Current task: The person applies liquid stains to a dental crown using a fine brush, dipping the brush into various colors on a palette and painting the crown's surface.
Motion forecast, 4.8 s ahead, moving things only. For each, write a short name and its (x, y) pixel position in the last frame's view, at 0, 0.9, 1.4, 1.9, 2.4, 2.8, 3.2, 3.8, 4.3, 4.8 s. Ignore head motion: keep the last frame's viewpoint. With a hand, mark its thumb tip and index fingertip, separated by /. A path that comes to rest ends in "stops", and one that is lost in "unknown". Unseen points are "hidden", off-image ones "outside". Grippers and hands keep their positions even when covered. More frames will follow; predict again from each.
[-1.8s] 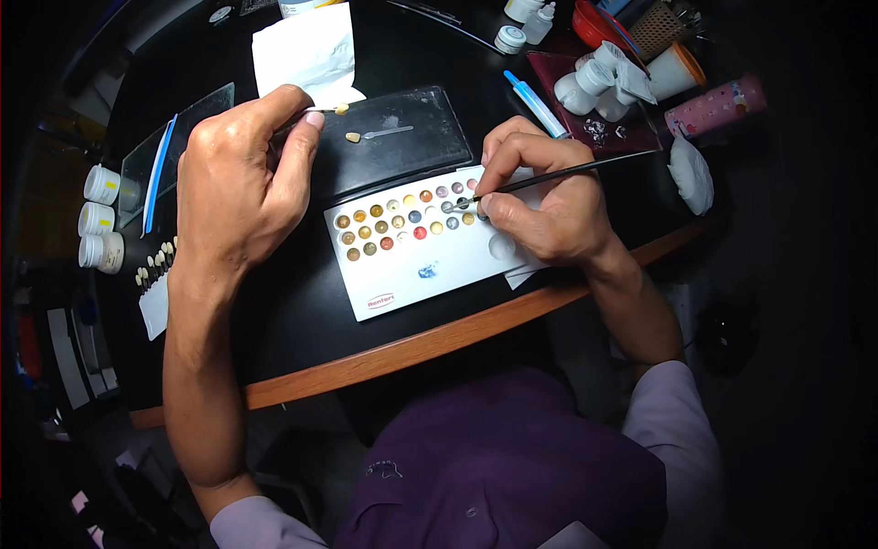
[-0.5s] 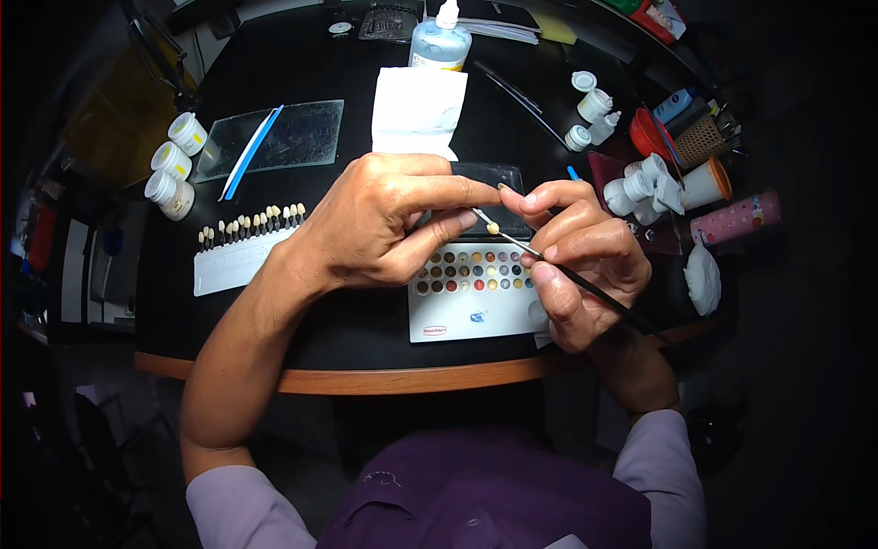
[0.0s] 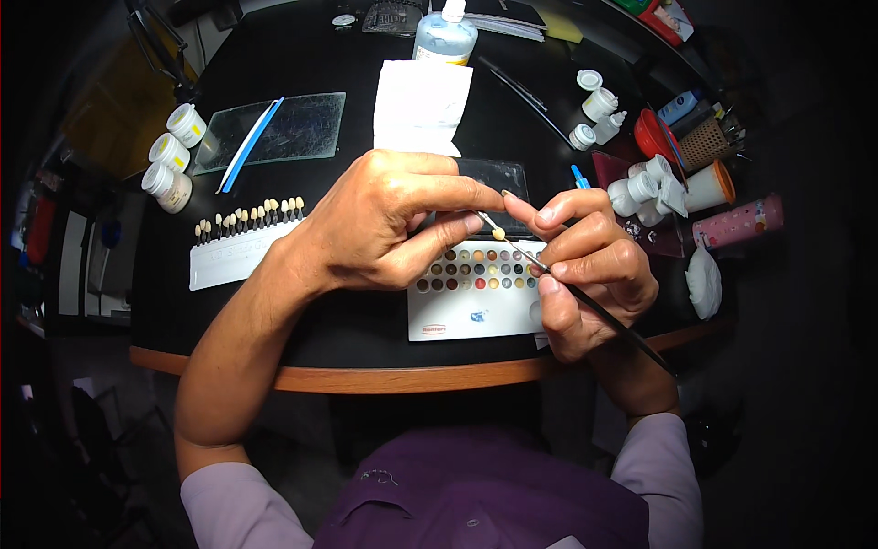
fine black-handled brush: (589, 301) (589, 302) (589, 304) (589, 305) (584, 306) (587, 305) (593, 294) (581, 230) (595, 217) (584, 219)
dental crown on thin metal holder: (492, 228) (489, 227) (489, 228) (489, 228) (487, 228) (486, 229) (485, 226) (455, 167) (457, 172) (456, 176)
left hand: (460, 220)/(503, 203) (467, 220)/(487, 207) (468, 221)/(491, 205) (455, 219)/(498, 202) (453, 220)/(495, 203) (451, 220)/(494, 202) (457, 213)/(485, 197) (431, 164)/(454, 149) (426, 167)/(454, 150) (430, 172)/(452, 154)
right hand: (540, 269)/(557, 264) (535, 269)/(556, 268) (535, 271)/(554, 268) (536, 268)/(554, 268) (537, 272)/(549, 270) (542, 271)/(555, 270) (547, 260)/(562, 259) (537, 249)/(530, 251) (537, 237)/(538, 247) (518, 245)/(526, 248)

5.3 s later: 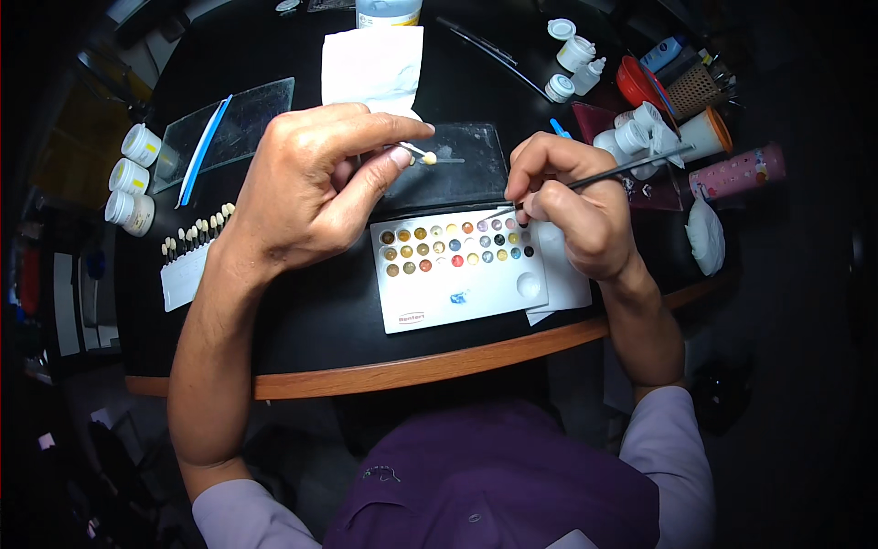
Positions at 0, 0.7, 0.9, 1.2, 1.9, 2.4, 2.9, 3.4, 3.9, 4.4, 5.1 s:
fine black-handled brush: (587, 181) (582, 279) (576, 280) (576, 280) (581, 279) (580, 284) stops
dental crown on thin metal holder: (421, 154) (459, 206) stops
left hand: (386, 153)/(418, 129) (419, 201)/(463, 173) (417, 204)/(461, 175) (417, 204)/(460, 177) (419, 208)/(460, 179) (418, 207)/(458, 179) (416, 209)/(459, 178) (419, 209)/(459, 179) (422, 211)/(466, 178) (420, 211)/(462, 181) (417, 210)/(454, 184)
right hand: (532, 191)/(513, 197) (509, 241)/(529, 242) (504, 243)/(522, 245) (506, 243)/(523, 245) (510, 244)/(529, 244) (505, 247)/(523, 248) (511, 247)/(528, 251) (510, 246)/(530, 249) (508, 245)/(525, 249) (510, 246)/(528, 250) (502, 250)/(520, 251)

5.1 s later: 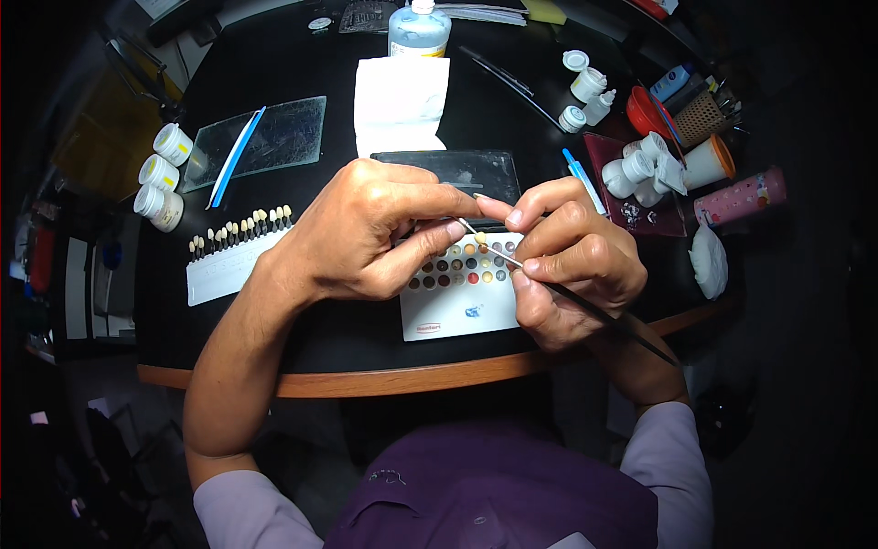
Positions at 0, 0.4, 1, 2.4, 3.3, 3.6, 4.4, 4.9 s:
fine black-handled brush: (582, 302) (586, 295) (580, 284) stops
dental crown on thin metal holder: (473, 231) (476, 225) (480, 214) stops
left hand: (439, 228)/(474, 206) (448, 228)/(484, 207) (464, 222)/(469, 241) (475, 218)/(485, 238) (471, 220)/(479, 240) (473, 221)/(486, 242) (474, 218)/(482, 241) (473, 222)/(488, 237)
right hand: (515, 267)/(531, 268) (524, 260)/(542, 260) (515, 238)/(537, 240) (519, 239)/(530, 240) (520, 239)/(535, 245) (522, 237)/(529, 240) (520, 240)/(534, 240) (523, 244)/(538, 247)

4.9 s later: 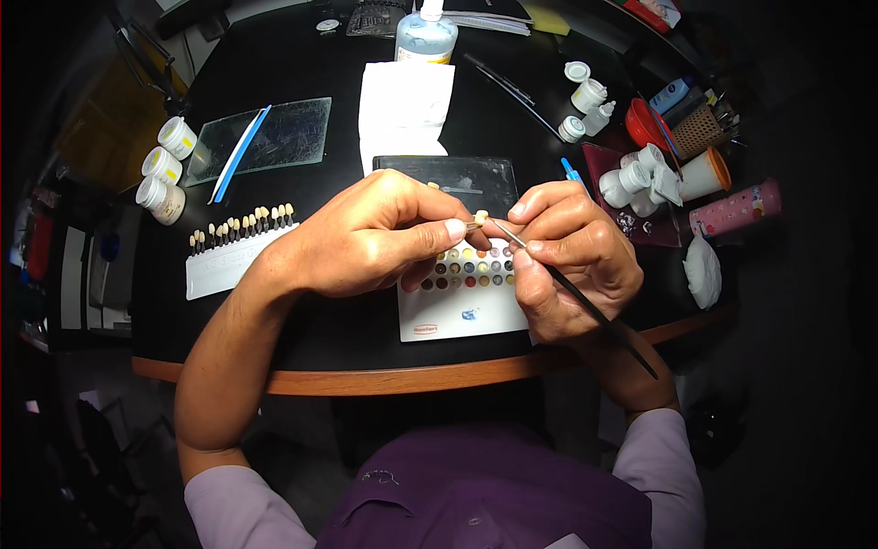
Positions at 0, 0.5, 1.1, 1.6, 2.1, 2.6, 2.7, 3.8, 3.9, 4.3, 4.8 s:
fine black-handled brush: (576, 292) (589, 306) (585, 308) (587, 311) (588, 312) (588, 312) (589, 313) (585, 313) stops
dental crown on thin metal holder: (476, 220) (484, 245) (483, 248) (483, 254) (481, 253) (482, 251) (484, 251) stops
left hand: (472, 226)/(486, 241) (464, 241)/(489, 221) (463, 247)/(493, 220) (460, 252)/(488, 227) (462, 253)/(491, 224) (464, 248)/(485, 227) (463, 248)/(484, 227) (466, 245)/(494, 221) (467, 246)/(495, 221) (463, 250)/(497, 220) (457, 244)/(487, 221)
right hand: (519, 249)/(534, 252) (540, 276)/(552, 275) (534, 274)/(544, 272) (535, 277)/(546, 276) (532, 282)/(546, 280) (532, 286)/(545, 280) (534, 284)/(547, 280) (526, 283)/(543, 280) (525, 283)/(542, 281) (531, 280)/(545, 275) (524, 283)/(533, 281)

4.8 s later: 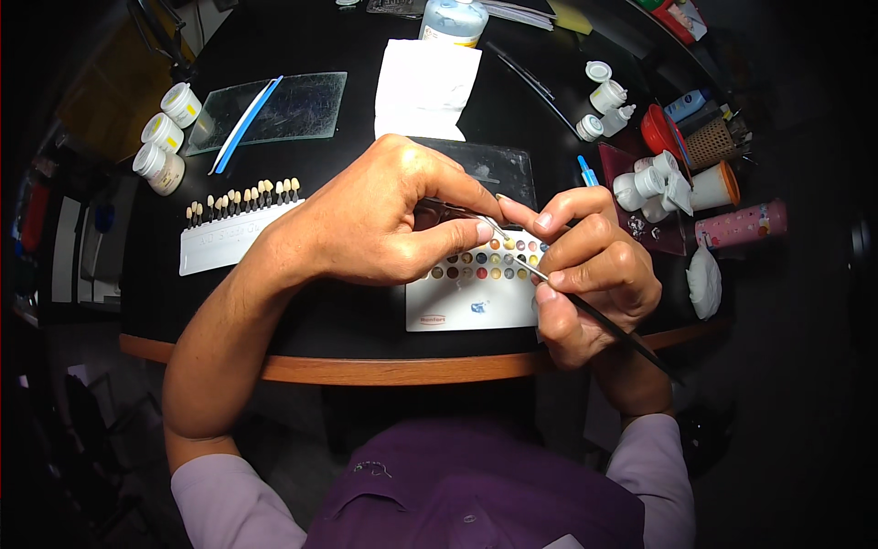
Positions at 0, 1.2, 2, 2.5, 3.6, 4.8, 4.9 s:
fine black-handled brush: (597, 314) (604, 305) (607, 306) (619, 281) (614, 231) (606, 259) (606, 259)
dental crown on thin metal holder: (505, 239) (501, 249) (502, 249) (489, 208) (473, 152) (455, 193) (452, 192)
left hand: (473, 233)/(505, 212) (472, 242)/(508, 217) (478, 243)/(508, 219) (464, 199)/(477, 188) (459, 153)/(459, 143) (422, 182)/(436, 165) (420, 183)/(435, 164)
right hand: (541, 278)/(553, 278) (548, 275)/(566, 277) (548, 276)/(564, 278) (563, 248)/(570, 242) (563, 200)/(575, 194) (547, 262)/(553, 256) (544, 262)/(550, 256)

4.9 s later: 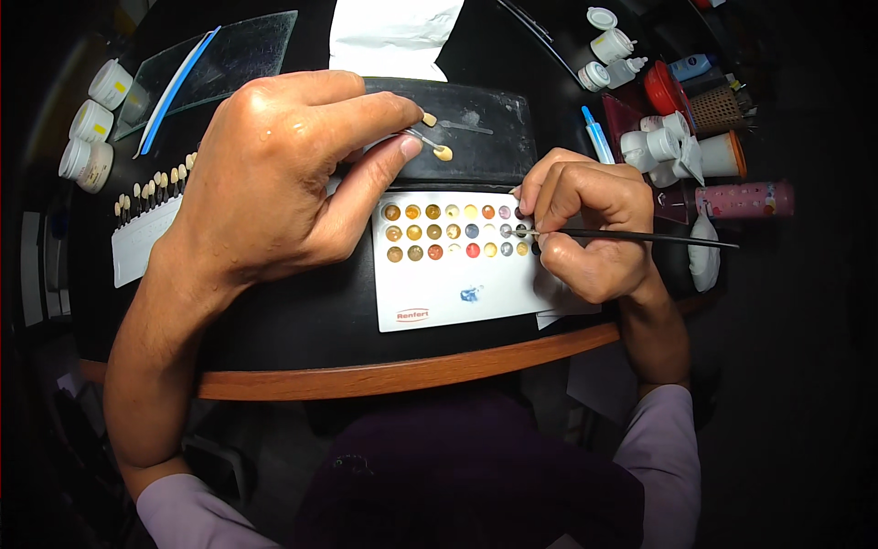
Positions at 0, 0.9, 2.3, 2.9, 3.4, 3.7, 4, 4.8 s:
fine black-handled brush: (624, 236) (624, 233) (610, 308) (610, 308) (610, 308) (612, 310) (609, 310) (609, 321)
dental crown on thin metal holder: (435, 147) (439, 151) (482, 227) (480, 226) (481, 225) (482, 226) stops
left hand: (390, 136)/(411, 111) (392, 137)/(412, 114) (441, 210)/(488, 192) (438, 209)/(478, 193) (436, 210)/(475, 194) (438, 209)/(474, 192) (437, 209)/(474, 190) (444, 223)/(493, 200)
right hand: (549, 234)/(557, 228) (550, 235)/(558, 227) (535, 263)/(563, 273) (534, 265)/(560, 273) (535, 265)/(563, 273) (535, 265)/(564, 276) (534, 268)/(559, 275) (531, 272)/(562, 284)

